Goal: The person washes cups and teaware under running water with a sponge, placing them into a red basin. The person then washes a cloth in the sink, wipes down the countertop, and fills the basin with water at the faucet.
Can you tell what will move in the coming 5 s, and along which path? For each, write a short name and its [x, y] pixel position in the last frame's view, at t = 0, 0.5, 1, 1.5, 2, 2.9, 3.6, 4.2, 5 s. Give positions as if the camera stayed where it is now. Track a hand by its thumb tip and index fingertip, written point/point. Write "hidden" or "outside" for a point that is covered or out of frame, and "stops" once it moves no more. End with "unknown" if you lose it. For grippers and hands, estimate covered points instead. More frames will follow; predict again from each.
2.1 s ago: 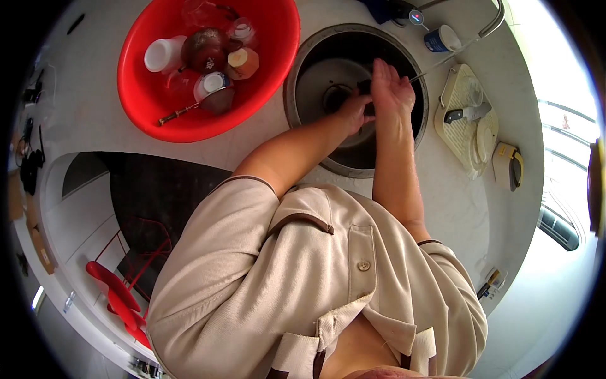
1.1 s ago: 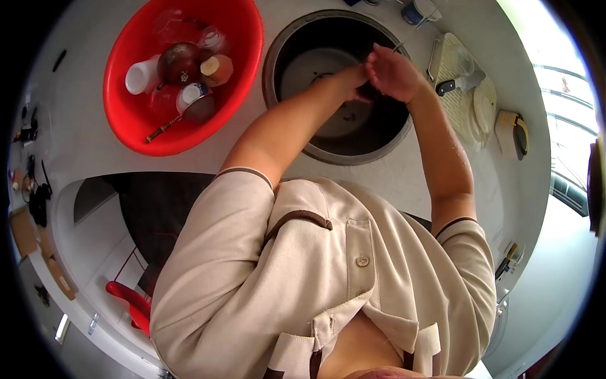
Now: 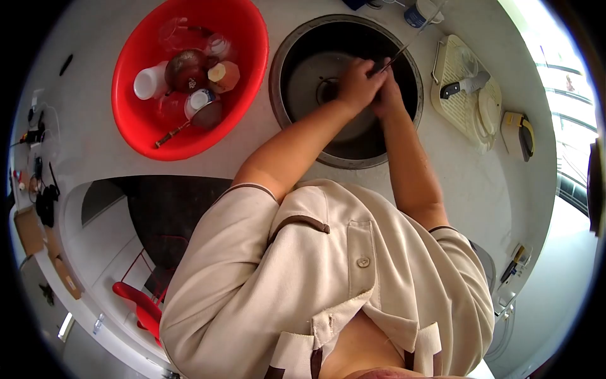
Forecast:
dark cleaning cloth: [377, 70] [357, 64] [350, 60] [379, 78] [384, 77] [390, 72] [355, 65] [372, 67] [358, 84]
left hand: [383, 77]/[371, 71] [361, 35]/[359, 42] [344, 32]/[352, 38] [386, 72]/[379, 60] [396, 69]/[393, 56] [399, 59]/[399, 52] [350, 41]/[346, 47] [378, 46]/[370, 52] [364, 62]/[364, 61]
right hand: [382, 64]/[371, 64] [376, 40]/[366, 43] [375, 49]/[359, 43] [389, 65]/[374, 59] [396, 55]/[377, 51] [403, 60]/[382, 55] [385, 65]/[379, 65] [319, 98]/[320, 90] [374, 66]/[361, 66]

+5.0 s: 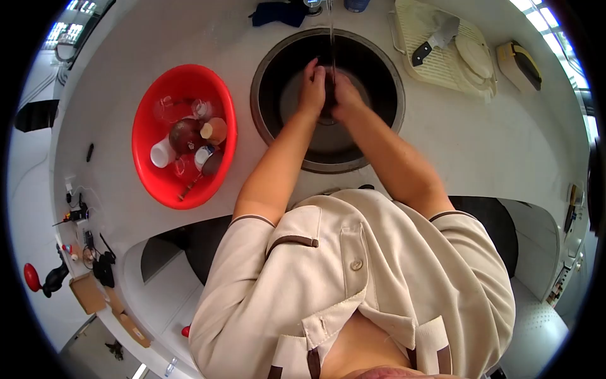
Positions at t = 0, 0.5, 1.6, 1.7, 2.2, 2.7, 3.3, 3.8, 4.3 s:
dark cleaning cloth: [329, 90] [327, 99] [421, 108] [413, 101] [497, 148] [485, 161] [523, 167] [433, 173] [250, 179]
left hand: [322, 69]/[326, 67] [326, 83]/[340, 92] [394, 135]/[398, 124] [392, 140]/[395, 134] [358, 150]/[363, 144] [355, 148]/[360, 144] [369, 143]/[372, 139] [329, 141]/[331, 135] [192, 179]/[210, 168]
right hand: [333, 67]/[325, 72] [315, 89]/[325, 80] [396, 107]/[431, 92] [389, 117]/[404, 93] [493, 155]/[504, 139] [498, 171]/[504, 158] [521, 153]/[527, 157] [436, 205]/[427, 191] [270, 211]/[251, 206]

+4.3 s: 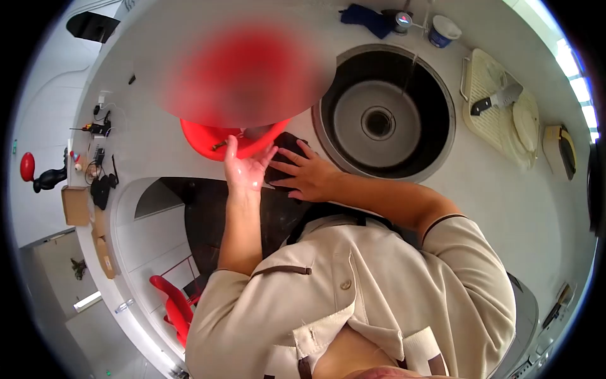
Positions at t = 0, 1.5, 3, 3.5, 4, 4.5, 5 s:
dark cleaning cloth: [285, 159] [437, 88] [373, 116] [374, 118] [383, 122] [389, 121] [393, 114]
left hand: [230, 136]/[250, 133] [219, 134]/[230, 128] [372, 105]/[387, 111] [368, 94]/[388, 104] [379, 91]/[396, 104] [390, 105]/[392, 96] [399, 111]/[392, 92]
right hand: [292, 197]/[275, 185] [430, 98]/[433, 77] [365, 110]/[373, 107] [370, 109]/[375, 106] [379, 95]/[386, 94] [405, 96]/[400, 100] [412, 98]/[385, 108]

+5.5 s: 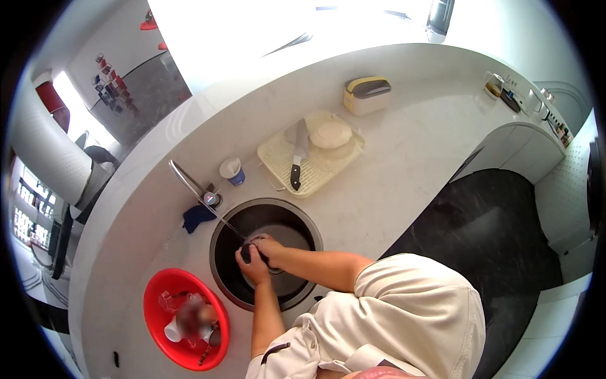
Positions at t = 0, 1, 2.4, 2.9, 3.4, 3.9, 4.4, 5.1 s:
dark cleaning cloth: [254, 252] [267, 256] [251, 254] [267, 258] [270, 261] [253, 248] [261, 260] [250, 257]
left hand: [249, 247]/[245, 246] [262, 253]/[257, 247] [253, 251]/[242, 248] [256, 249]/[263, 246] [257, 254]/[254, 253] [236, 235]/[234, 234] [240, 243]/[239, 242] [234, 241]/[232, 241]
right hand: [247, 242]/[246, 244] [252, 237]/[259, 242] [242, 240]/[245, 241] [250, 256]/[249, 248] [258, 249]/[258, 243] [246, 241]/[244, 234] [251, 252]/[245, 240] [242, 241]/[233, 234]

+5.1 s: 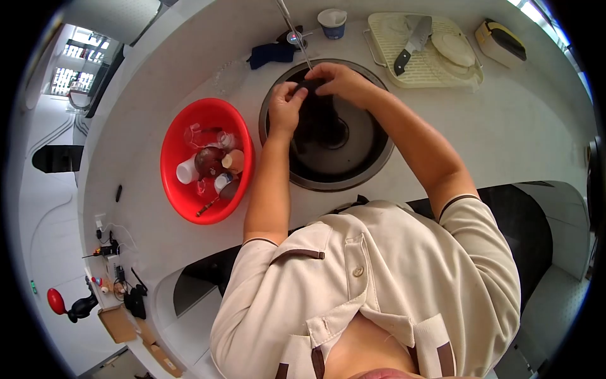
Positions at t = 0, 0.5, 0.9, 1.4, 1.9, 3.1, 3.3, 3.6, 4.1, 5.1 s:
dark cleaning cloth: [315, 116] [318, 115] [321, 113] [331, 107] [333, 110] [334, 117] [330, 108] [325, 89] [342, 114] [315, 94]
left hand: [305, 91]/[302, 89] [301, 86]/[303, 83] [307, 88]/[307, 83] [317, 106]/[315, 101] [322, 99]/[322, 94] [328, 87]/[322, 84] [323, 93]/[316, 75] [335, 113]/[331, 94] [345, 125]/[350, 110] [312, 87]/[307, 72]
right hand: [317, 92]/[309, 81] [320, 83]/[317, 78] [320, 85]/[311, 70] [325, 64]/[325, 64] [324, 88]/[324, 80] [317, 108]/[317, 95] [309, 88]/[310, 80] [313, 62]/[312, 60] [340, 80]/[328, 97] [320, 93]/[316, 88]

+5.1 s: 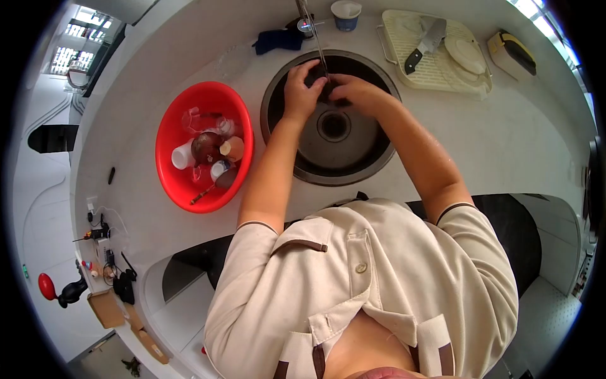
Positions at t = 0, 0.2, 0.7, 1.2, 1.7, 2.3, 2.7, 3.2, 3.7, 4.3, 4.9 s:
dark cleaning cloth: [323, 85] [338, 95] [317, 84] [321, 81] [321, 96] [319, 131] [336, 105] [327, 95] [331, 100] [319, 106] [222, 151]
left hand: [320, 78]/[316, 62] [342, 100]/[356, 86] [309, 72]/[309, 71] [322, 80]/[319, 72] [313, 89]/[311, 81] [326, 115]/[332, 115] [328, 96]/[323, 82] [315, 88]/[311, 74] [321, 80]/[323, 76] [320, 93]/[307, 87] [232, 144]/[214, 137]
right hand: [328, 86]/[324, 80] [337, 65]/[322, 81] [320, 72]/[318, 70] [329, 65]/[322, 73] [323, 77]/[317, 79] [319, 131]/[315, 123] [346, 92]/[339, 101] [340, 86]/[329, 88] [339, 77]/[330, 83] [341, 89]/[332, 99] [245, 120]/[258, 113]

